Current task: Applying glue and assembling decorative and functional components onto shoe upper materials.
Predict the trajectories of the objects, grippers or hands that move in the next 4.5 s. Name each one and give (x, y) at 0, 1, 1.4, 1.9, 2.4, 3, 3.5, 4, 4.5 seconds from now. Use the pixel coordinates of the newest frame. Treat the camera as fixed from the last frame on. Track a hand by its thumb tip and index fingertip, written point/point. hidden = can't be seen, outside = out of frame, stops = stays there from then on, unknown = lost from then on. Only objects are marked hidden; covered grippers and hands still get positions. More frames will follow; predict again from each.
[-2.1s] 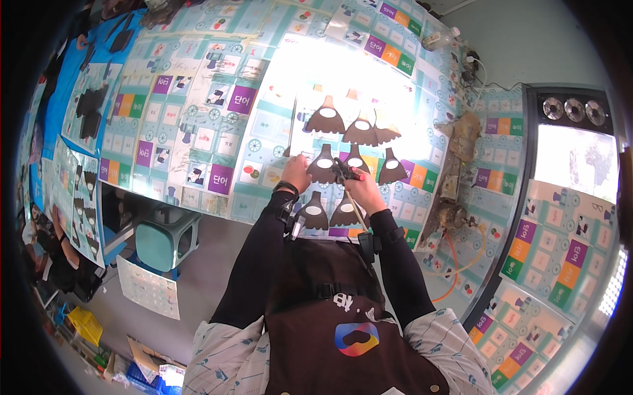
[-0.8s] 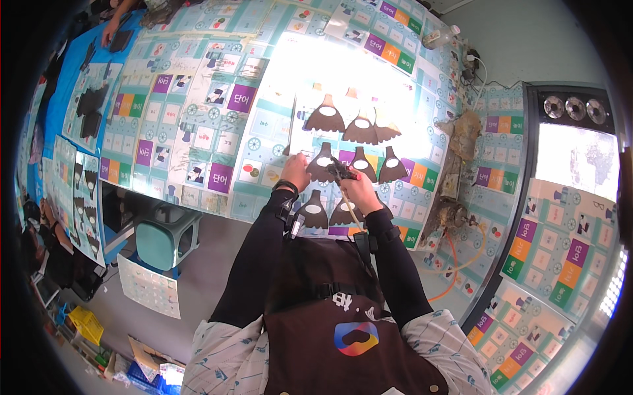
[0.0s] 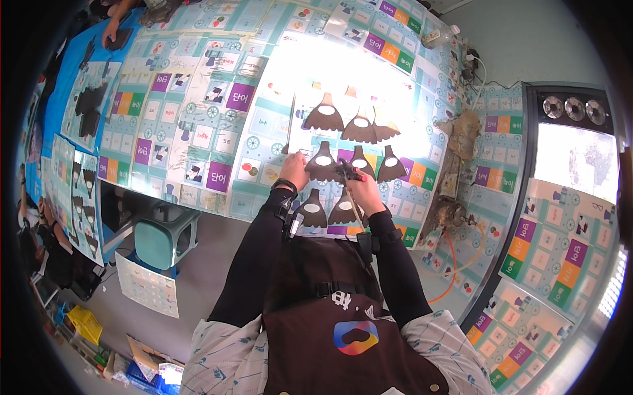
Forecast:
black and red glue spray gun: (348, 172) (351, 170) (369, 178) (388, 178) (376, 168) (375, 171) (376, 173) (382, 170) (387, 171)
dark scalloped shoe upper piece: (322, 164) (322, 164) (323, 163) (299, 156) stops
left hand: (307, 173)/(303, 161) (307, 173)/(303, 162) (310, 169)/(307, 164) (321, 168)/(313, 166) (340, 180)/(332, 174) stops
right hand: (351, 183)/(348, 182) (351, 181)/(350, 178) (367, 191)/(366, 187) (387, 189)/(383, 182) (377, 180)/(373, 175) (376, 183)/(374, 180) (378, 185)/(376, 181) (383, 184)/(381, 180) (387, 183)/(385, 181)

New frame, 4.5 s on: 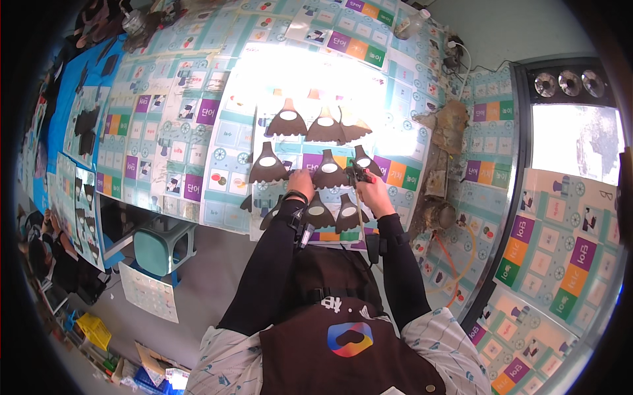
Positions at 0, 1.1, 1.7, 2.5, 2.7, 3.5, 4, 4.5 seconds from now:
black and red glue spray gun: (359, 173) (342, 179) (357, 180) (352, 177) (360, 179) (384, 166) stops
dark scalloped shoe upper piece: (329, 171) (329, 171) (329, 171) (329, 172) (327, 171) (314, 170) stops
left hand: (312, 186)/(307, 177) (314, 185)/(307, 177) (312, 185)/(307, 177) (312, 183)/(304, 179) (308, 182)/(298, 179) (348, 180)/(341, 179) stops
right hand: (360, 185)/(358, 183) (344, 194)/(343, 191) (358, 192)/(357, 193) (351, 189)/(348, 183) (358, 192)/(352, 188) (383, 178)/(381, 178) (382, 180)/(384, 184) (383, 186)/(385, 188)

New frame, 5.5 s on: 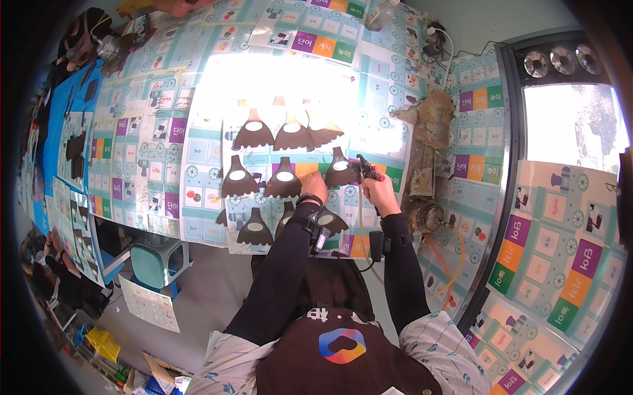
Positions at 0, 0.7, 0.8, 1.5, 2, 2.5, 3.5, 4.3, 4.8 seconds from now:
black and red glue spray gun: (367, 170) (359, 173) (358, 175) (362, 179) (365, 177) (364, 178) (339, 121) stops
left hand: (325, 187)/(319, 180) (326, 186)/(319, 181) (326, 186)/(319, 181) (325, 186)/(319, 180) (323, 187)/(318, 181) (320, 186)/(315, 179) (314, 145)/(294, 133) (310, 149)/(300, 133) (312, 149)/(299, 132)
right hand: (365, 184)/(366, 186) (359, 191)/(363, 194) (358, 192)/(362, 195) (362, 191)/(362, 192) (365, 190)/(365, 192) (364, 189)/(362, 187) (343, 136)/(345, 144) stops

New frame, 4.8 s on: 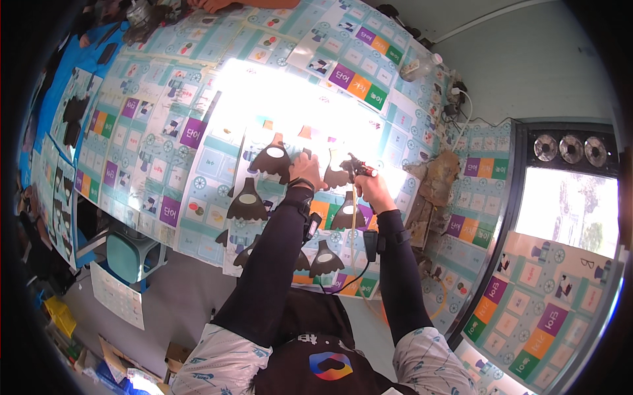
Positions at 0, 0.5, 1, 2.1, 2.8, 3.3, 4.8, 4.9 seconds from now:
black and red glue spray gun: (358, 168) (357, 170) (362, 172) hidden (377, 185) (393, 181) (367, 170) (364, 170)
left hand: (324, 185)/(315, 165) (324, 185)/(315, 165) (325, 185)/(315, 164) (418, 227)/(416, 214) outside/(433, 360) (430, 216)/(426, 196) (327, 187)/(309, 167) unknown
right hand: (359, 183)/(358, 187) (357, 189)/(358, 191) (363, 188)/(363, 190) (378, 198)/(373, 193) (376, 202)/(368, 194) (390, 202)/(384, 194) (364, 188)/(365, 189) (364, 188)/(364, 190)

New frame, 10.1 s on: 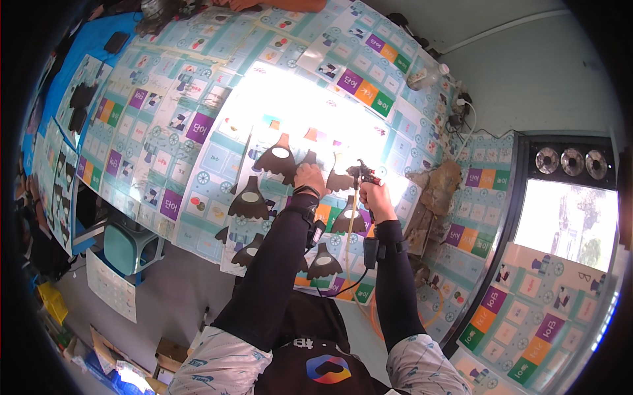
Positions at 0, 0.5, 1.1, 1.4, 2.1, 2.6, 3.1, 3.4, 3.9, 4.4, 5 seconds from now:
black and red glue spray gun: (364, 174) (359, 176) (362, 177) (366, 178) (363, 180) (371, 181) (359, 184) (371, 181) (374, 190) (329, 172) (331, 175)
left hand: (328, 190)/(312, 170) (328, 191)/(312, 171) (328, 190)/(313, 170) (329, 191)/(314, 170) (328, 191)/(312, 170) (329, 191)/(313, 169) (327, 190)/(312, 169) (328, 189)/(312, 168) (299, 175)/(294, 169) (292, 180)/(280, 162) (294, 164)/(294, 157)
right hand: (363, 187)/(364, 194) (361, 190)/(361, 195) (363, 192)/(363, 197) (367, 191)/(366, 196) (364, 193)/(364, 197) (368, 193)/(368, 195) (360, 198)/(361, 203) (369, 194)/(367, 196) (371, 205)/(363, 200) (328, 186)/(326, 192) (330, 189)/(326, 186)

